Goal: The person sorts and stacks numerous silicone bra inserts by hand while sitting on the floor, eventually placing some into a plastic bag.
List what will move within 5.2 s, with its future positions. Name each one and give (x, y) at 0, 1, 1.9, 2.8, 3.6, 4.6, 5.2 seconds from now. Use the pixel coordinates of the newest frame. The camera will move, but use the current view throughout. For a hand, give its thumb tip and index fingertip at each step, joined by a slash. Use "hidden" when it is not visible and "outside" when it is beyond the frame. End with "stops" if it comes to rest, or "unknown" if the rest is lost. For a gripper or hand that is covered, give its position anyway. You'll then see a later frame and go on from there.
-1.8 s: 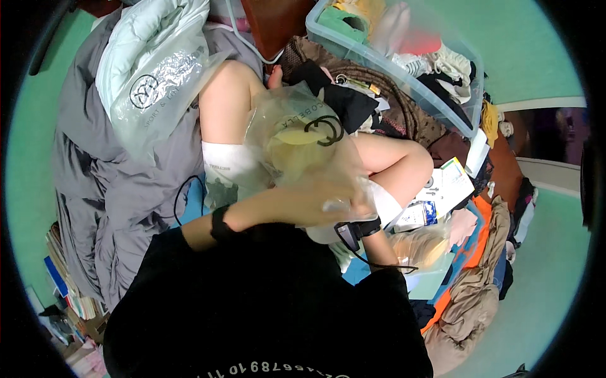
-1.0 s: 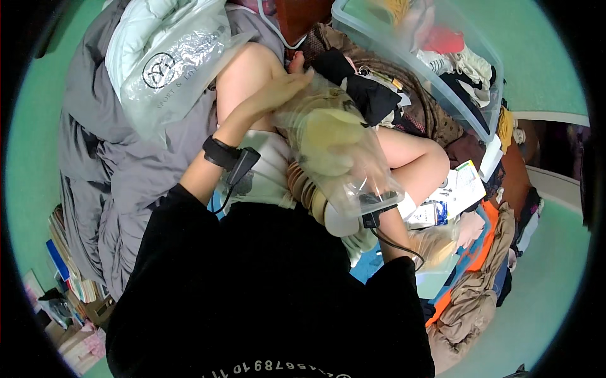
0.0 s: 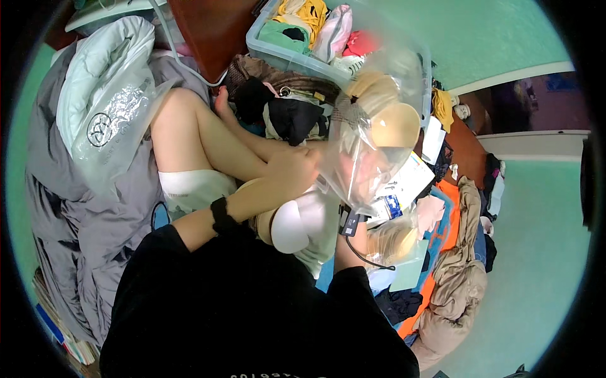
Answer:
clear plastic bag with black Cocobella logo: (372, 140) (362, 171) (344, 205) (348, 208) (347, 202) (349, 206) (335, 213)
stack of beige bra inserts: (383, 112) (350, 133) (324, 177) (332, 181) (328, 185) (333, 198) (313, 203)
left hand: (314, 169)/(310, 162) (328, 109)/(336, 80) (326, 154)/(326, 151) (310, 169)/(320, 156) (317, 154)/(326, 156) (333, 146)/(327, 157) (322, 150)/(322, 158)
right hand: (377, 143)/(367, 125) (362, 156)/(367, 140) (350, 184)/(364, 166) (346, 191)/(362, 182) (339, 182)/(345, 166) (350, 172)/(356, 161) (316, 189)/(316, 178)

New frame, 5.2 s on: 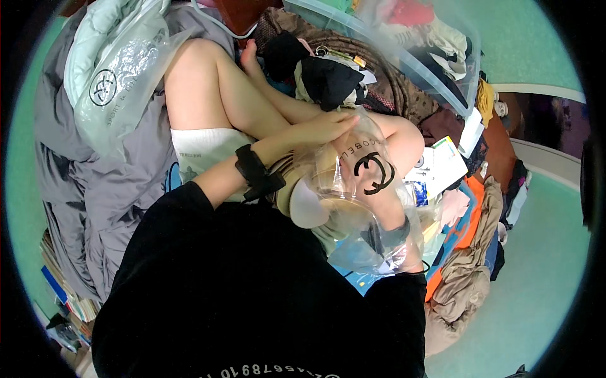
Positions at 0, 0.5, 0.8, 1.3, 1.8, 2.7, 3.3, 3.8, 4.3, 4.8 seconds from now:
clear plastic bag with black Cocobella logo: (360, 191) (357, 190) (357, 189) (359, 191) (362, 194) (364, 196) (365, 198) (367, 192) (357, 187) (361, 176)
stack of beige bra inserts: (339, 178) (332, 171) (339, 173) (337, 172) (339, 176) (346, 176) (343, 183) (350, 175) (341, 170) (331, 156)
left hand: (355, 120)/(354, 128) (346, 128)/(348, 127) (342, 129)/(346, 133) (347, 123)/(348, 135) (343, 128)/(350, 128) (360, 129)/(356, 135) (357, 133)/(361, 143) (350, 129)/(355, 146) (399, 257)/(410, 231) (401, 240)/(397, 228)
right hand: (344, 162)/(345, 151) (339, 169)/(344, 150) (351, 157)/(362, 140) (349, 157)/(364, 138) (341, 164)/(354, 132) (346, 180)/(362, 163) (345, 185)/(358, 164) (354, 175)/(359, 165) (362, 164)/(372, 153) (364, 157)/(383, 140)

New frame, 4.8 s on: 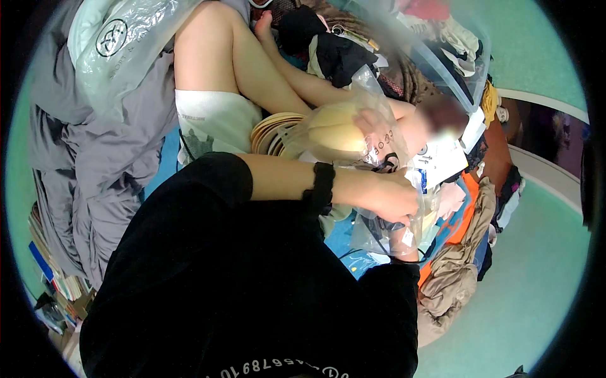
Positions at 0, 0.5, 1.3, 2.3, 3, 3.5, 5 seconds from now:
clear plastic bag with black Cocobella logo: (367, 156) (370, 169) (386, 154) (438, 183) (466, 172) (411, 141) (410, 137)
stack of beige bra inserts: (338, 132) (346, 125) (373, 120) (416, 151) (474, 151) (433, 131) (428, 135)
stack of beige, black and white bra inserts: (284, 144) (284, 144) (284, 144) (284, 144) (284, 144) (304, 157) (295, 157)
left hand: (402, 224)/(399, 212) (405, 252)/(408, 252) (376, 193)/(382, 186) (446, 117)/(434, 109) (456, 72)/(468, 56) (296, 146)/(290, 108) (281, 139)/(278, 117)
right hand: (372, 136)/(391, 122) (377, 161)/(406, 141) (391, 162)/(415, 155) (468, 196)/(474, 197) (499, 219)/(508, 217) (442, 174)/(445, 185) (434, 169)/(438, 179)

